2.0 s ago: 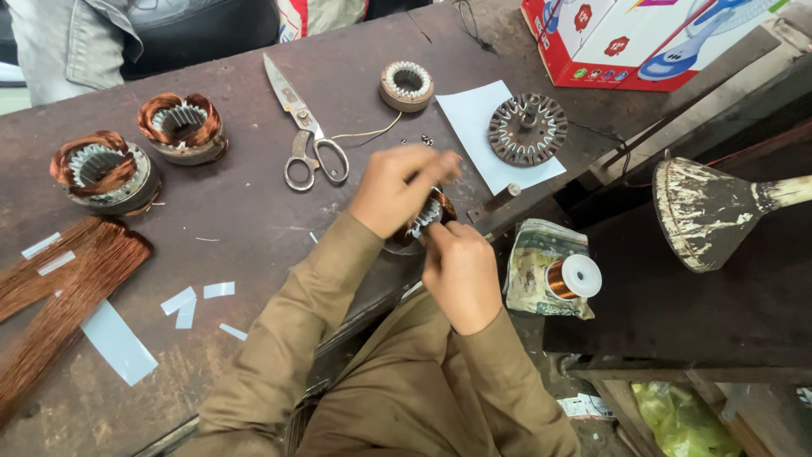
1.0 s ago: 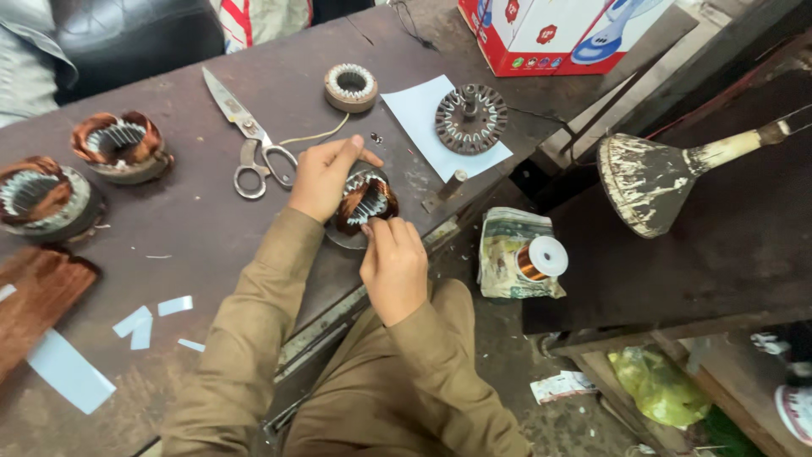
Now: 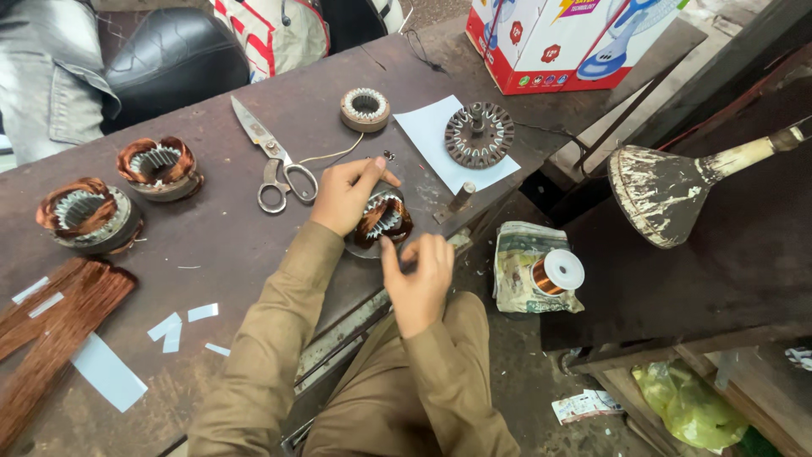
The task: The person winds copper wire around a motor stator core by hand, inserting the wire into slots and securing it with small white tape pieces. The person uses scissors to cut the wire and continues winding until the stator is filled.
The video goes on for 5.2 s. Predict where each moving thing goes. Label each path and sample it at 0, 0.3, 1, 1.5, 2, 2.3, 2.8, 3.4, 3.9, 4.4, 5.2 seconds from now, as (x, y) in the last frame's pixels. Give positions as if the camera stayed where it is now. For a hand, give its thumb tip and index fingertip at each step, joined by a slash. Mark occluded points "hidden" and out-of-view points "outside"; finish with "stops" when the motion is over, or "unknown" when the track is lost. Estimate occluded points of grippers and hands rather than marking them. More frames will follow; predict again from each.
left hand: (379, 161)/(390, 180) (391, 157)/(392, 179) (376, 260)/(388, 256) (373, 258)/(383, 258) (373, 255)/(384, 254) (372, 253)/(385, 254) (373, 255)/(386, 254) (374, 257)/(385, 255) (375, 258)/(385, 258) (376, 261)/(384, 256) (381, 280)/(377, 269)
right hand: (385, 241)/(408, 256) (389, 270)/(398, 266) (382, 270)/(383, 276) (400, 260)/(399, 268) (393, 260)/(392, 268) (393, 262)/(391, 267) (392, 263)/(395, 269) (390, 261)/(389, 269) (398, 258)/(395, 265) (396, 260)/(393, 266) (384, 275)/(381, 270)

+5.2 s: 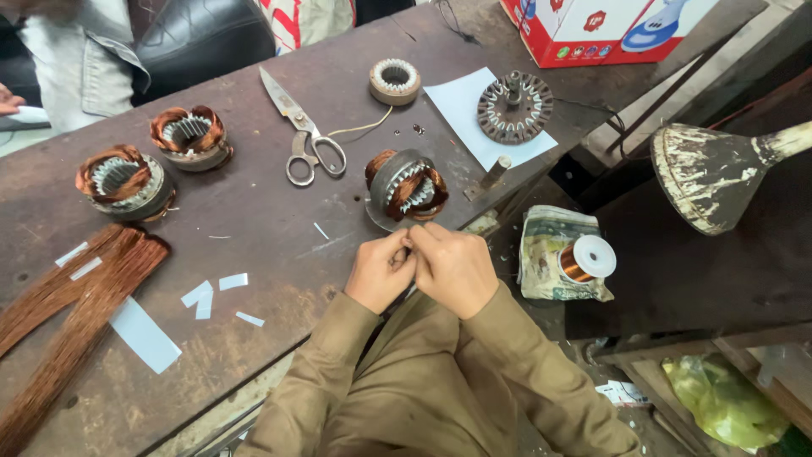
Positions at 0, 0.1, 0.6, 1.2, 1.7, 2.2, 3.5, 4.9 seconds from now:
left hand: (413, 255)/(409, 243) (416, 253)/(410, 242) (422, 242)/(423, 229) (423, 237)/(416, 224) (419, 200)/(374, 150) (416, 196)/(421, 146) (403, 235)/(391, 214) (400, 224)/(393, 206)
right hand: (419, 248)/(416, 242) (421, 248)/(418, 240) (436, 232)/(444, 227) (433, 223)/(427, 216) (481, 280)/(472, 278) (457, 312)/(457, 305) (425, 224)/(424, 211) (420, 222)/(421, 204)

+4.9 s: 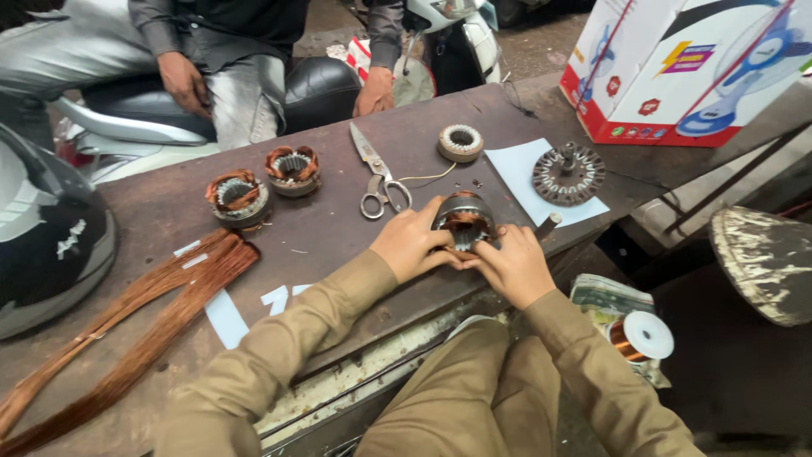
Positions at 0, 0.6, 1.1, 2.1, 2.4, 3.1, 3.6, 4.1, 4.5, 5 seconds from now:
copper-wound motor stator: (464, 226) (465, 223) (460, 227) (462, 224) (460, 224) (481, 207) (480, 207) (478, 209) (465, 221) (465, 221)
left hand: (453, 261)/(448, 244) (445, 256)/(451, 243) (443, 259)/(448, 244) (453, 257)/(449, 246) (461, 261)/(459, 237) (487, 230)/(474, 165) (483, 241)/(474, 168) (477, 227)/(468, 168) (471, 242)/(436, 192) (461, 246)/(437, 212)
right hand: (471, 262)/(474, 245) (466, 262)/(470, 239) (461, 254)/(467, 244) (463, 257)/(468, 246) (486, 256)/(498, 238) (463, 227)/(466, 187) (458, 227)/(468, 177) (443, 224)/(457, 170) (453, 241)/(470, 187) (451, 247)/(475, 199)

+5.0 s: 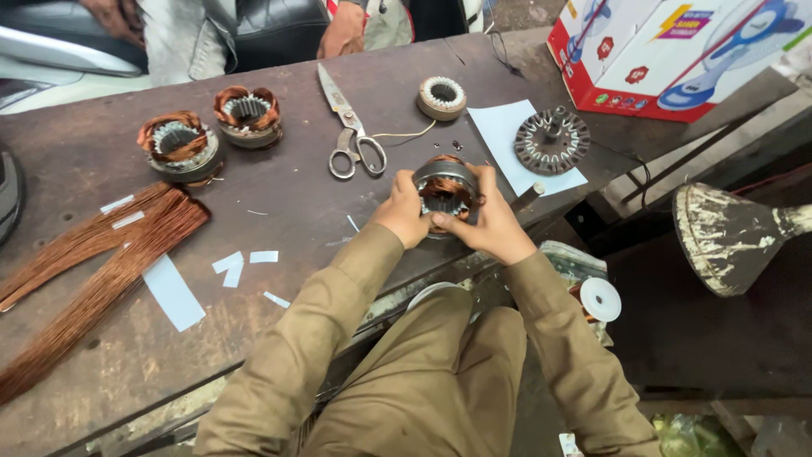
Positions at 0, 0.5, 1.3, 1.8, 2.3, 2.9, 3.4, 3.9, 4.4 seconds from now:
left hand: (439, 216)/(415, 178) (435, 221)/(408, 184) (446, 276)/(459, 240) (450, 254)/(444, 225) (440, 229)/(438, 221) (435, 234)/(429, 229) (400, 232)/(393, 211) (417, 203)/(421, 168) (469, 196)/(446, 162)
right hand: (431, 219)/(459, 167) (437, 222)/(469, 171) (466, 258)/(474, 238) (465, 224)/(465, 214) (468, 244)/(455, 216) (466, 250)/(451, 227) (500, 213)/(510, 187) (470, 224)/(474, 204) (463, 261)/(464, 227)

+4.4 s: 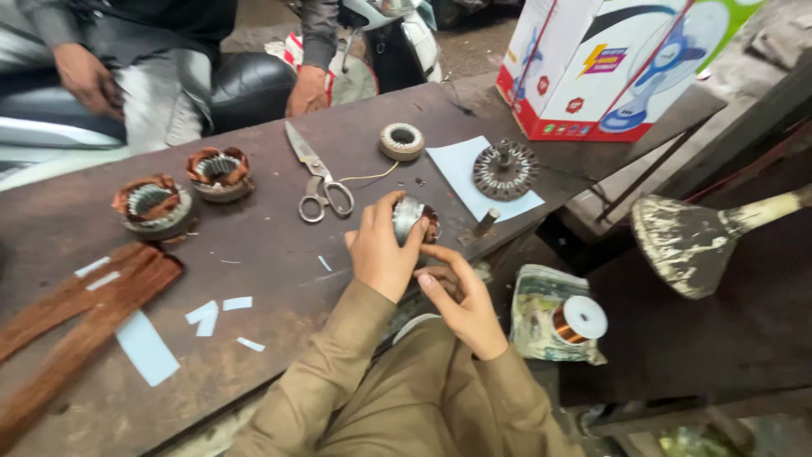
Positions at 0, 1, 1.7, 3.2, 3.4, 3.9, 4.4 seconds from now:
copper-wound motor stator: (411, 222) (401, 227) (399, 223) (401, 224) (401, 223) (403, 220) (397, 212)
left hand: (423, 221)/(399, 193) (399, 214)/(420, 192) (393, 265)/(392, 242) (397, 260)/(381, 249) (391, 271)/(384, 250) (379, 255)/(382, 236) (384, 244)/(379, 228)
right hand: (424, 282)/(423, 251) (426, 268)/(419, 252) (413, 259)/(419, 245) (416, 261)/(419, 248) (417, 263)/(416, 247) (414, 270)/(415, 242) (411, 245)/(411, 222)

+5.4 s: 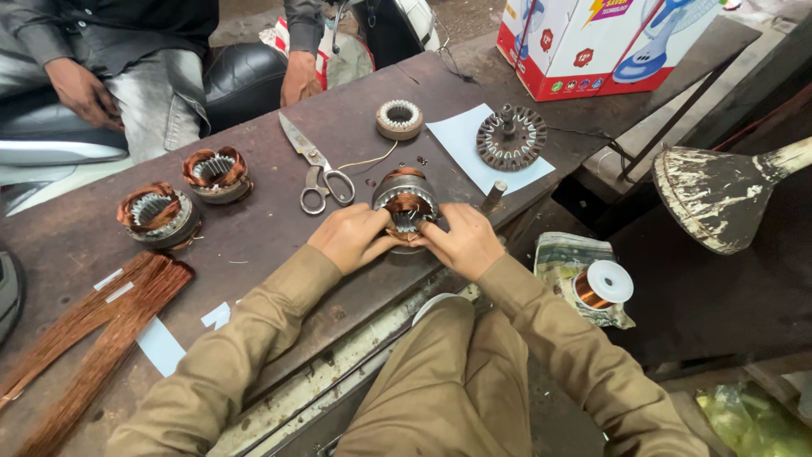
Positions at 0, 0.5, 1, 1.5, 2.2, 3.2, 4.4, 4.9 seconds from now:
copper-wound motor stator: (406, 206) (405, 208) (408, 204) (408, 201) (408, 204) (412, 286) hidden hidden
left hand: (397, 242)/(385, 225) (394, 256)/(391, 235) (397, 235)/(380, 173) (399, 232)/(389, 173) (399, 225)/(387, 177) (412, 282)/(393, 210) (358, 426)/(357, 415) (360, 427)/(357, 412)
right hand: (420, 240)/(419, 221) (425, 252)/(426, 228) (407, 240)/(425, 164) (403, 240)/(413, 156) (402, 229)/(411, 157) (432, 279)/(426, 245) unknown

